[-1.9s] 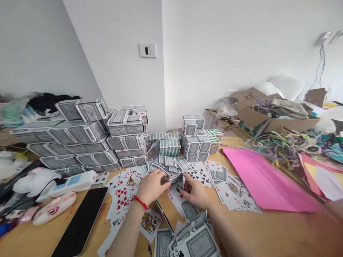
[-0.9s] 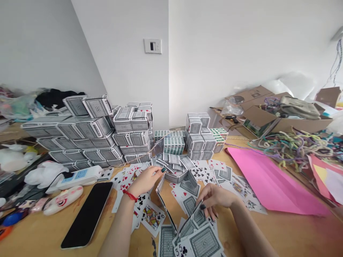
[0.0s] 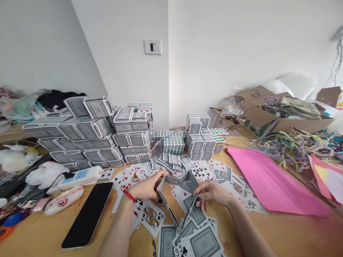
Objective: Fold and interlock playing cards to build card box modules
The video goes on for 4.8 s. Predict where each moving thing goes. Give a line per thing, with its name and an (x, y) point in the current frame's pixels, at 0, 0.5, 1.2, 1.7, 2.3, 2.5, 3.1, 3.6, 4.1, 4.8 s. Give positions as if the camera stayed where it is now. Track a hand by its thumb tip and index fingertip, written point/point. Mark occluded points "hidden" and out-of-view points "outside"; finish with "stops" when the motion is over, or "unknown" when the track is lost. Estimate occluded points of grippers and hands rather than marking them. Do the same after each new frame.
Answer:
left hand: (158, 202)/(170, 176) (157, 199)/(170, 176) (163, 194)/(167, 174) (165, 181)/(170, 177) (159, 177)/(161, 172) (172, 179)/(178, 178) (172, 173)/(178, 172) (170, 170)/(176, 169) (170, 172)/(177, 170) (171, 174)/(175, 168)
right hand: (197, 200)/(194, 198) (199, 197)/(192, 192) (204, 171)/(204, 176) (198, 178)/(201, 167) (201, 174)/(202, 173) (200, 174)/(201, 175) (198, 176)/(196, 176) (195, 178)/(194, 181) (195, 184)/(191, 187) (192, 184)/(184, 182)

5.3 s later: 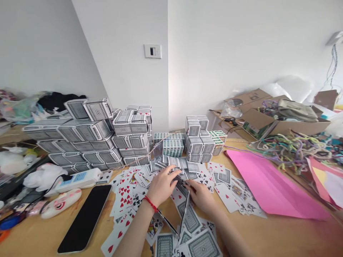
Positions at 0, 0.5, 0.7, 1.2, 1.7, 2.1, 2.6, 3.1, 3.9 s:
heart-shaped strip of interlocked cards: (175, 204) (175, 206) (175, 205) (175, 206) (175, 206) (175, 208) (173, 212) (176, 214) (178, 208)
left hand: (175, 180)/(182, 173) (175, 178)/(180, 178) (173, 177)/(179, 177) (176, 178)/(183, 180) (177, 178)/(184, 181) (178, 179)/(185, 183) (182, 182)/(183, 186) (182, 181)/(182, 187) (175, 181)/(182, 178)
right hand: (187, 186)/(186, 192) (187, 189)/(181, 190) (187, 190)/(180, 192) (181, 190)/(183, 181) (179, 190)/(177, 185) (181, 185)/(183, 194) (179, 187)/(179, 191) (181, 187)/(179, 190) (193, 175)/(184, 178)

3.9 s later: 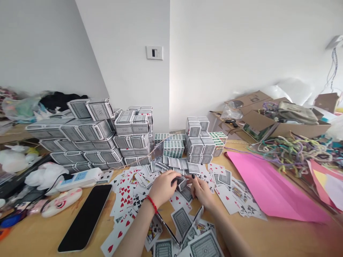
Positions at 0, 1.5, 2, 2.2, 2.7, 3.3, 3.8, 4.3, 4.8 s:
heart-shaped strip of interlocked cards: (178, 209) (169, 200) stops
left hand: (176, 181)/(183, 178) (171, 172)/(175, 172) (169, 172)/(174, 171) (169, 172)/(174, 172) (167, 171)/(172, 171) (169, 172)/(173, 172) stops
right hand: (193, 176)/(185, 179) (180, 193)/(180, 188) (180, 191)/(182, 188) (180, 192)/(181, 186) (182, 190)/(183, 185) (183, 188)/(183, 187) (183, 187)/(183, 189) (183, 186)/(185, 188) (183, 185)/(183, 186)

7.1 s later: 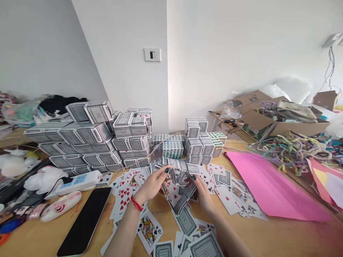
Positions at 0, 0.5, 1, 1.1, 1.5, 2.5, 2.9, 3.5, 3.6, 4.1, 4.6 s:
heart-shaped strip of interlocked cards: (178, 192) (178, 196) (177, 195) (177, 195) (177, 197) (175, 199) (176, 201) stops
left hand: (168, 172)/(172, 167) (170, 173)/(177, 175) (167, 173)/(175, 170) (168, 173)/(176, 171) (170, 174)/(178, 172) (160, 170)/(173, 173) (164, 173)/(175, 177) (164, 175)/(173, 178) (163, 175)/(173, 175) (167, 178)/(173, 176) (161, 180)/(165, 170)

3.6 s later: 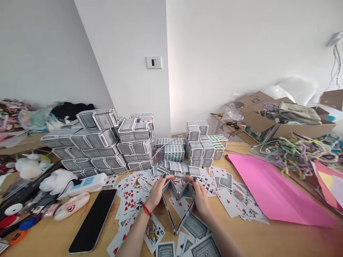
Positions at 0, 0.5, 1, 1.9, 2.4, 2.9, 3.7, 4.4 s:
heart-shaped strip of interlocked cards: (178, 203) (178, 203) (179, 203) (182, 206) (179, 205) (174, 202) (152, 194) (149, 199)
bunch of loose playing cards: (202, 246) (202, 246) (202, 246) (202, 246) (202, 246) (202, 246) (194, 245) (203, 202)
left hand: (165, 178)/(174, 178) (168, 181)/(175, 179) (163, 183)/(167, 173) (182, 196)/(182, 180) (182, 240)/(177, 207) (170, 223)/(168, 210) (150, 211)/(145, 202) (144, 218)/(139, 209)
right hand: (194, 181)/(185, 179) (182, 193)/(180, 197) (187, 183)/(184, 173) (194, 184)/(186, 187) (194, 185)/(186, 186) (204, 202)/(202, 201) (184, 234)/(173, 217) (208, 214)/(195, 205)

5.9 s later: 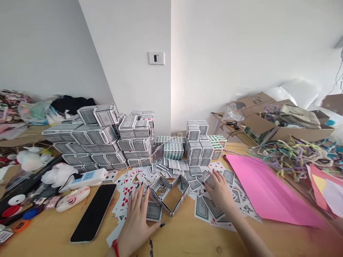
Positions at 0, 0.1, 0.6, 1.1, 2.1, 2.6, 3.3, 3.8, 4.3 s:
flat gray-backed playing card: (211, 181) (211, 180) (210, 185) (210, 181) (198, 155) (190, 148) stops
left hand: (156, 218)/(150, 189) (149, 214)/(145, 190) (149, 213)/(148, 196) (143, 188)/(148, 179) (172, 160)/(174, 144) (169, 159)/(169, 143) (170, 158)/(170, 142) (168, 157)/(169, 142) (167, 157)/(168, 142)
right hand: (207, 183)/(208, 173) (208, 180)/(212, 170) (209, 180)/(210, 175) (214, 176)/(216, 183) (202, 156)/(200, 154) (195, 149)/(193, 149) stops

